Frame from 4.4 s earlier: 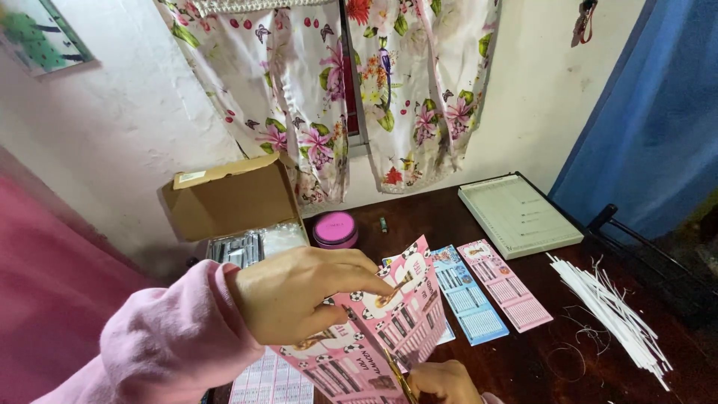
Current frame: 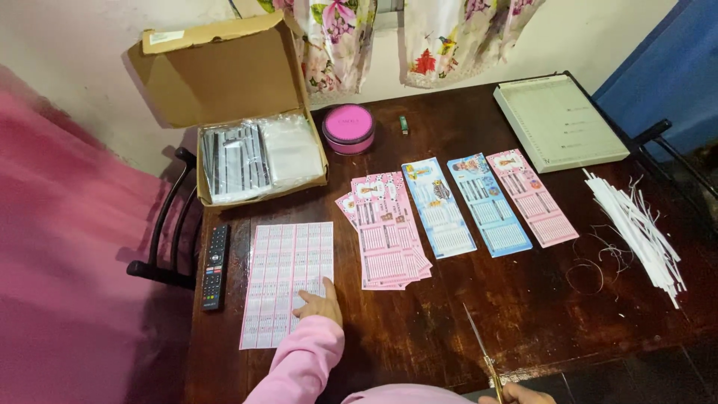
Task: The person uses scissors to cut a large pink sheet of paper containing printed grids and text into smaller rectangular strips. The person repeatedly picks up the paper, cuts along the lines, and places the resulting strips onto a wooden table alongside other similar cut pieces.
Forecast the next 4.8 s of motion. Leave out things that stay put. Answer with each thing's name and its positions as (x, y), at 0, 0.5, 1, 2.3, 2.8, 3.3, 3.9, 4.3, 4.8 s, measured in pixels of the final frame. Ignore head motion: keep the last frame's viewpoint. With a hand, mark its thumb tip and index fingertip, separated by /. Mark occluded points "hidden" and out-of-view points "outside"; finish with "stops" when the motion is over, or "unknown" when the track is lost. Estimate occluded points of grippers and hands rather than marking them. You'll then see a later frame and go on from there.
gold-handled scissors: hidden hidden (456, 352) (342, 307) (342, 308) (344, 307) (344, 308) (352, 301) (301, 322)
large pink FIFA grid sheet: (287, 284) (287, 284) (281, 281) (282, 283) (284, 282) (284, 283) (283, 282) (284, 281) (304, 305)
left hand: (334, 306)/(319, 276) (336, 288)/(312, 259) (318, 286)/(304, 271) (312, 289)/(308, 292) (311, 290)/(307, 293) (309, 291)/(308, 293) (307, 292)/(306, 294) (304, 300)/(301, 292) (292, 320)/(285, 306)

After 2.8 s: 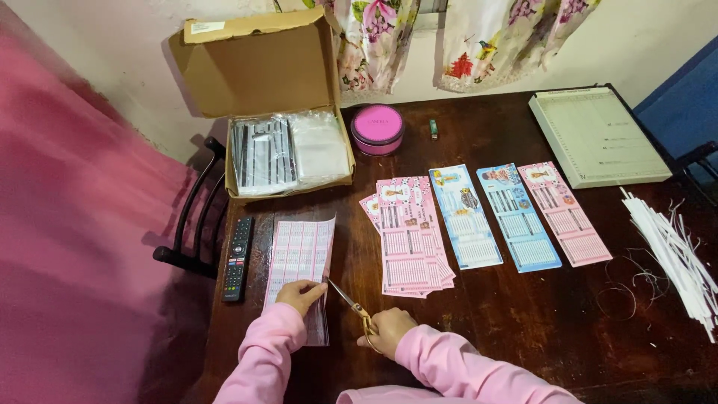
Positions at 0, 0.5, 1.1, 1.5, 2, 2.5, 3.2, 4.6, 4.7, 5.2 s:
gold-handled scissors: (357, 309) (359, 308) (358, 309) (367, 302) (320, 323) (428, 302) (464, 294) (441, 278) (439, 274) (535, 232)
large pink FIFA grid sheet: (298, 277) (299, 278) (298, 277) (298, 276) (324, 306) (350, 331) (398, 301) (400, 84) (399, 81) (376, 119)
left hand: (325, 287)/(320, 290) (323, 288)/(321, 290) (320, 289)/(320, 290) (317, 296)/(315, 288) (308, 319)/(302, 304) (293, 316)/(272, 276) (365, 304)/(363, 290) (383, 200)/(367, 145) (384, 199)/(365, 143) (398, 231)/(360, 190)
right hand: (358, 344)/(378, 341) (360, 344)/(381, 341) (359, 344)/(379, 342) (366, 333)/(386, 334) (350, 310)/(347, 298) (432, 326)/(431, 319) (444, 319)/(450, 315) (443, 320)/(450, 324) (441, 318)/(446, 318) (475, 279)/(481, 257)

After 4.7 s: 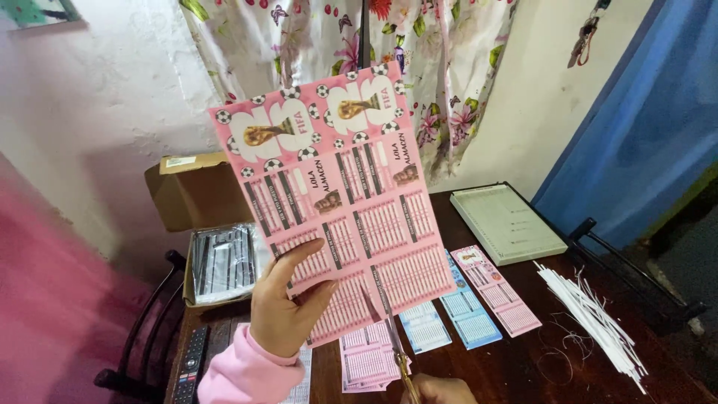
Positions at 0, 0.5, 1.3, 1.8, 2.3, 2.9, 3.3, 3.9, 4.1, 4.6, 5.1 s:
gold-handled scissors: (399, 358) (460, 302) (455, 296) (445, 373) (463, 320) (464, 403) outside stops
large pink FIFA grid sheet: (333, 204) (322, 227) (345, 344) outside (332, 313) (301, 298) (298, 305) stops
left hand: (334, 283)/(317, 243) (348, 309)/(316, 278) (278, 374)/(275, 370) outside (283, 355)/(284, 337) (245, 344)/(239, 324) (239, 352)/(234, 332) (240, 355)/(235, 336) (239, 356)/(234, 337) stops
right hand: outside (422, 350)/(425, 331) (444, 350)/(456, 344) outside/(439, 399) (446, 348)/(451, 348) outside outside outside outside outside outside

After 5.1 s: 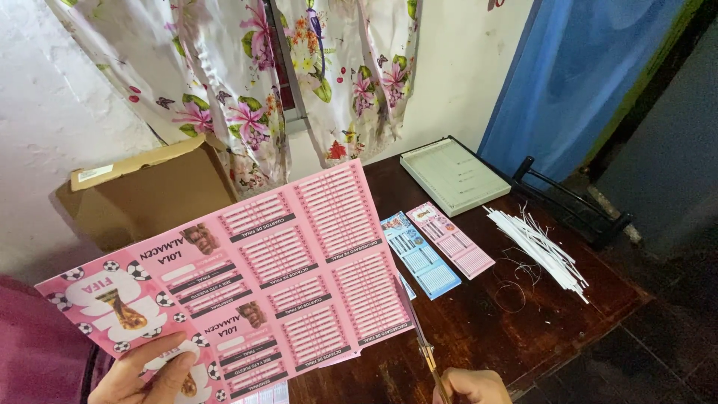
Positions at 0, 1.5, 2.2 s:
gold-handled scissors: (426, 350) (433, 368) (434, 368)
large pink FIFA grid sheet: (243, 292) (274, 316) (271, 315)
left hand: (188, 355)/(178, 340) (206, 373)/(194, 357) (206, 370)/(195, 357)

